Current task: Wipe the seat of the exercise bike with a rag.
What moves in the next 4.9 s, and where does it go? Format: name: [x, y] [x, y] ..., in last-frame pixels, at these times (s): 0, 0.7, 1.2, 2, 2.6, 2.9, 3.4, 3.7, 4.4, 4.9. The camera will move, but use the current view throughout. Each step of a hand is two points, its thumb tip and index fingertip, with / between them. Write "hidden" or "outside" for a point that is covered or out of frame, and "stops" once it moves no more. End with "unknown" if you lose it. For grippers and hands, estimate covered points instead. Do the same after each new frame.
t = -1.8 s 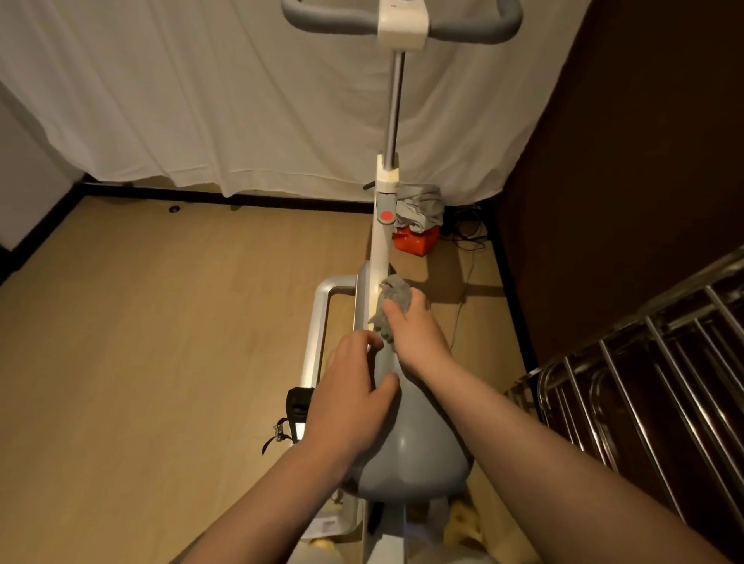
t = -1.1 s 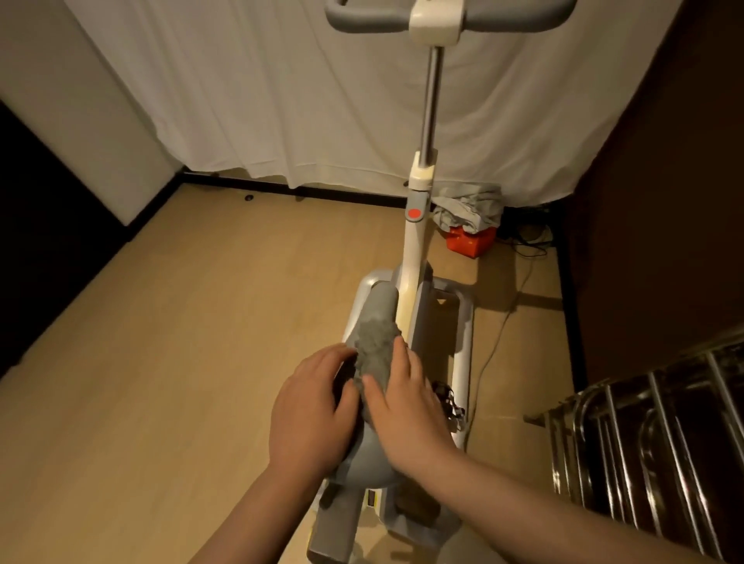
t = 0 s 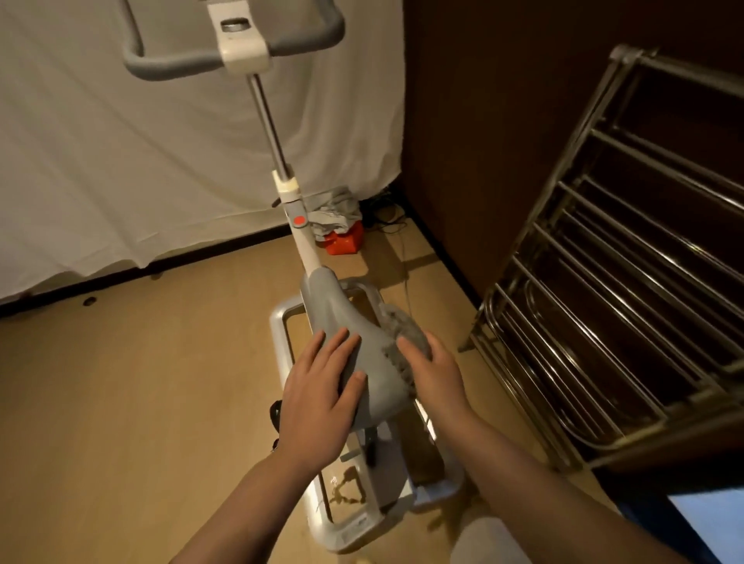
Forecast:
small gray rag: [403, 341] [368, 350] [301, 380] [391, 355] [380, 353] [349, 338] [357, 318] [340, 312] [320, 327] [305, 377]
left hand: [363, 366]/[358, 329] [314, 385]/[310, 352] [299, 403]/[305, 380] [342, 382]/[353, 350] [343, 376]/[359, 357] [341, 375]/[343, 345] [319, 363]/[330, 340] [315, 363]/[314, 348] [318, 360]/[311, 350] [335, 380]/[286, 398]
right hand: [395, 337]/[399, 323] [366, 346]/[364, 311] [296, 414]/[289, 380] [369, 371]/[408, 339] [367, 366]/[382, 331] [350, 354]/[358, 314] [357, 324]/[362, 303] [341, 321]/[349, 287] [310, 329]/[304, 331] [294, 382]/[287, 388]

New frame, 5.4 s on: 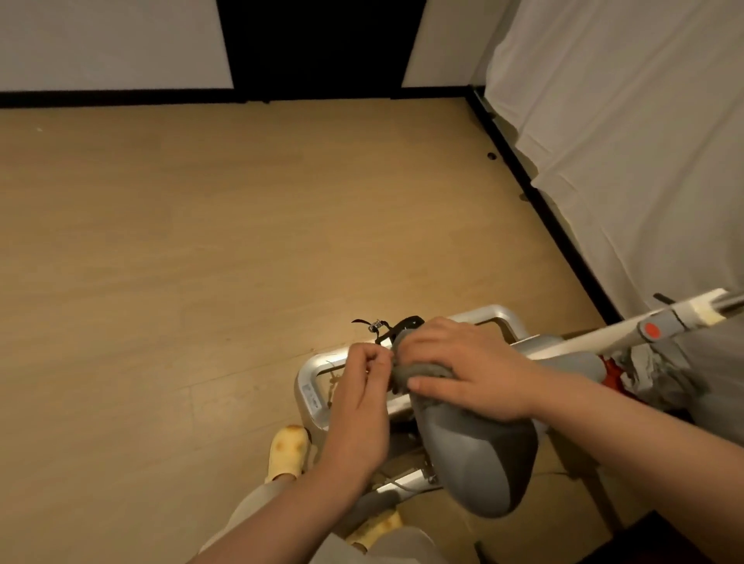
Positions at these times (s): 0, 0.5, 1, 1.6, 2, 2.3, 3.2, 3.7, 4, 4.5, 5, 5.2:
small gray rag: [414, 366] [411, 397] [440, 348] [477, 342] [519, 352] [561, 355] [577, 370] [549, 388] [533, 419] [510, 496] [534, 505] [518, 485]
left hand: [389, 350]/[399, 363] [380, 368]/[394, 388] [416, 359]/[425, 359] [452, 351]/[452, 333] [506, 362]/[512, 356] [549, 388]/[555, 376] [515, 353]/[536, 362] [514, 383]/[534, 383] [505, 391]/[535, 404] [501, 410]/[533, 434] stops
right hand: [405, 385]/[390, 372] [398, 415]/[391, 400] [438, 349]/[419, 327] [466, 331]/[461, 341] [509, 363]/[494, 343] [549, 355]/[555, 341] [551, 355]/[604, 363] [544, 392]/[580, 403] [529, 423]/[564, 430] [503, 465]/[530, 524] [532, 497]/[527, 499] [517, 469]/[541, 502]

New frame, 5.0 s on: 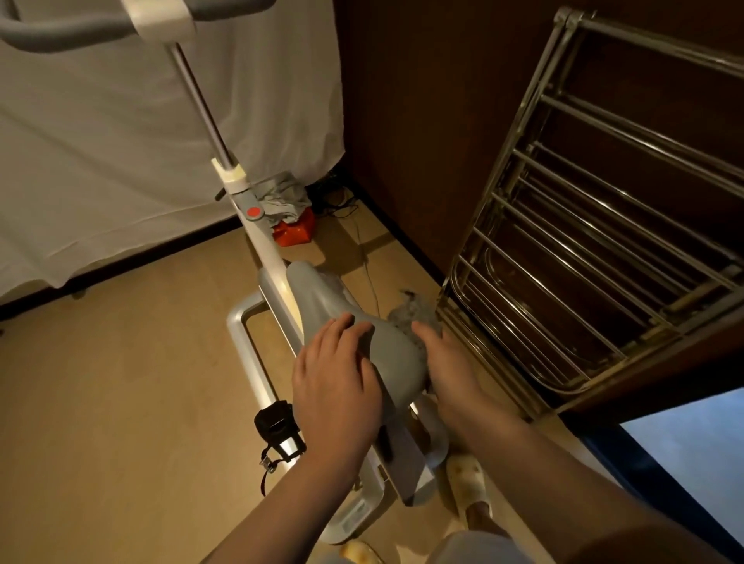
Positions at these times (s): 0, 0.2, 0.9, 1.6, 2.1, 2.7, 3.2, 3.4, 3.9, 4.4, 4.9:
small gray rag: [414, 317] [407, 332] [338, 300] [300, 279] [300, 293] [309, 320] [288, 310] [303, 331] [320, 335] [353, 325] [417, 341]
left hand: [362, 352]/[371, 323] [362, 351]/[370, 321] [330, 344]/[318, 324] [315, 348]/[311, 332] [315, 348]/[311, 332] [313, 351]/[308, 342] [311, 357]/[309, 349] [308, 364]/[310, 353] [319, 363]/[326, 358] [330, 367]/[323, 329] [356, 329]/[351, 300]
right hand: [411, 322]/[411, 321] [397, 335]/[411, 313] [330, 311]/[351, 303] [296, 280]/[293, 251] [302, 299]/[282, 300] [307, 332]/[303, 336] [272, 321]/[300, 322] [303, 335]/[300, 340] [334, 361]/[312, 333] [363, 330]/[362, 301] [402, 360]/[414, 337]

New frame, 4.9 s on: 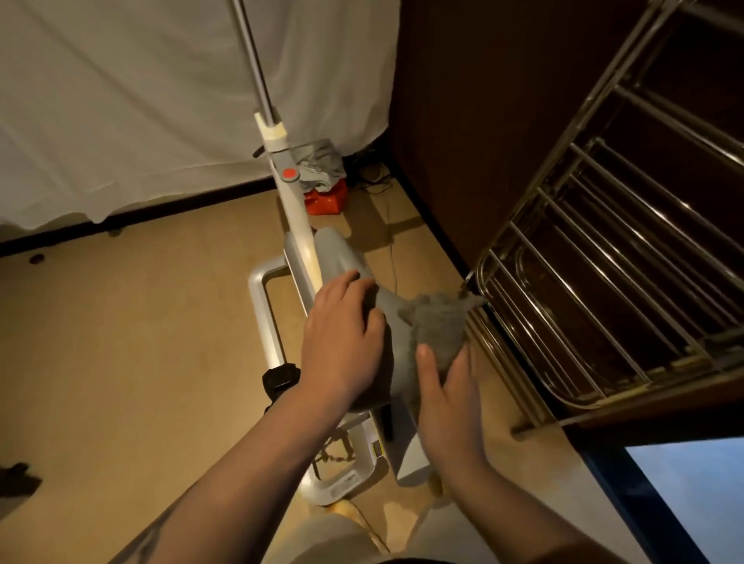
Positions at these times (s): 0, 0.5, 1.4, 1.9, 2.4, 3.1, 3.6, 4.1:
small gray rag: [437, 326] [423, 289] [338, 250] [314, 268] [301, 239] [373, 297] [389, 305] [375, 305]
left hand: [376, 304]/[376, 274] [375, 301]/[375, 272] [332, 308]/[330, 299] [333, 307]/[332, 300] [336, 303]/[335, 304] [347, 306]/[353, 278] [358, 306]/[365, 284] [343, 306]/[353, 282]
right hand: [419, 342]/[434, 322] [418, 287]/[414, 290] [336, 256]/[353, 231] [313, 270]/[303, 270] [300, 238]/[302, 245] [373, 307]/[375, 269] [384, 326]/[397, 292] [376, 333]/[371, 289]

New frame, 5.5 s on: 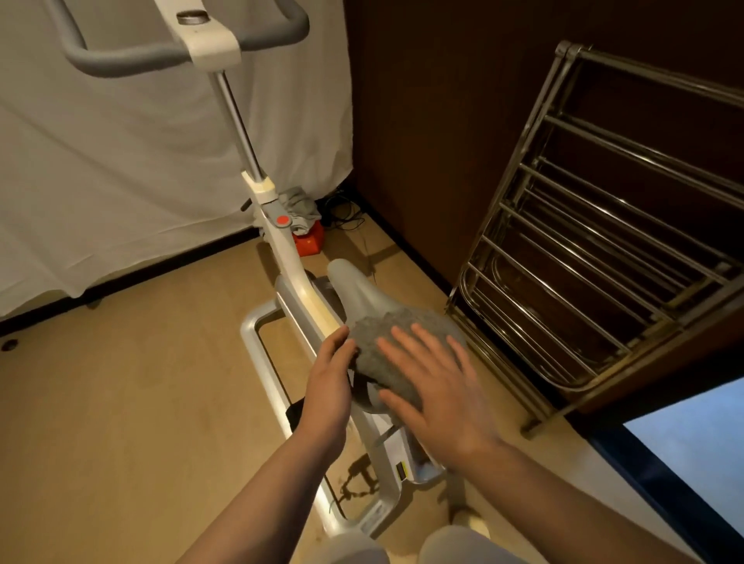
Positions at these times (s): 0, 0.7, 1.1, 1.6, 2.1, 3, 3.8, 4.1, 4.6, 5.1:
small gray rag: [393, 347] [369, 337] [357, 327] [348, 316] [331, 288] [319, 284] [393, 311] [390, 316] [418, 328] [631, 235]
left hand: [354, 335]/[360, 319] [327, 345]/[355, 343] [323, 345]/[343, 334] [308, 347]/[327, 342] [307, 341]/[336, 336] [360, 331]/[349, 315] [381, 349]/[360, 313] [384, 356]/[376, 317] [407, 350]/[410, 309] [613, 224]/[626, 196]
right hand: [382, 388]/[381, 335] [335, 367]/[340, 318] [336, 349]/[343, 288] [339, 345]/[350, 270] [328, 313]/[346, 243] [327, 289]/[319, 270] [384, 325]/[398, 305] [391, 329]/[403, 301] [427, 354]/[423, 330] [661, 231]/[648, 214]

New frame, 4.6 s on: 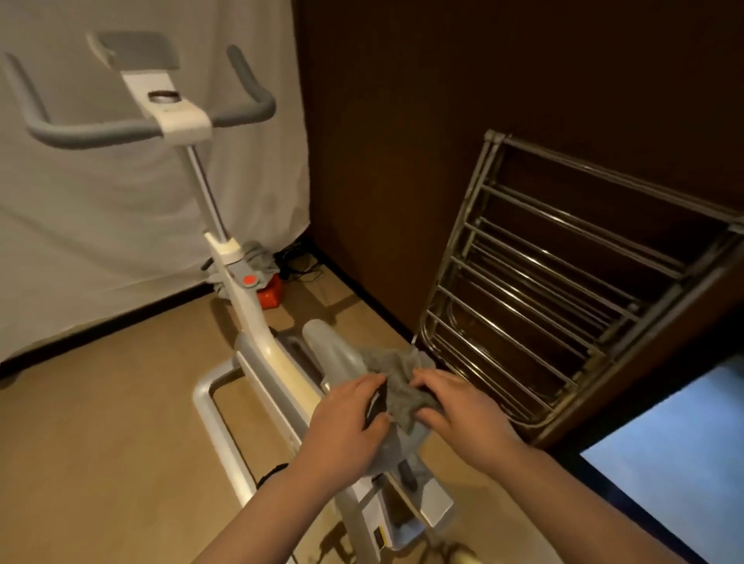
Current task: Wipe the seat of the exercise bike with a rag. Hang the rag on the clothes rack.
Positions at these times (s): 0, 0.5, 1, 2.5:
small gray rag: [401, 384] [567, 291] outside [714, 184]
left hand: [394, 407]/[392, 366] [553, 284]/[558, 260] [714, 163]/[713, 148] [714, 187]/[717, 179]
right hand: [411, 409]/[406, 385] [588, 287]/[576, 274] outside [716, 196]/[707, 186]

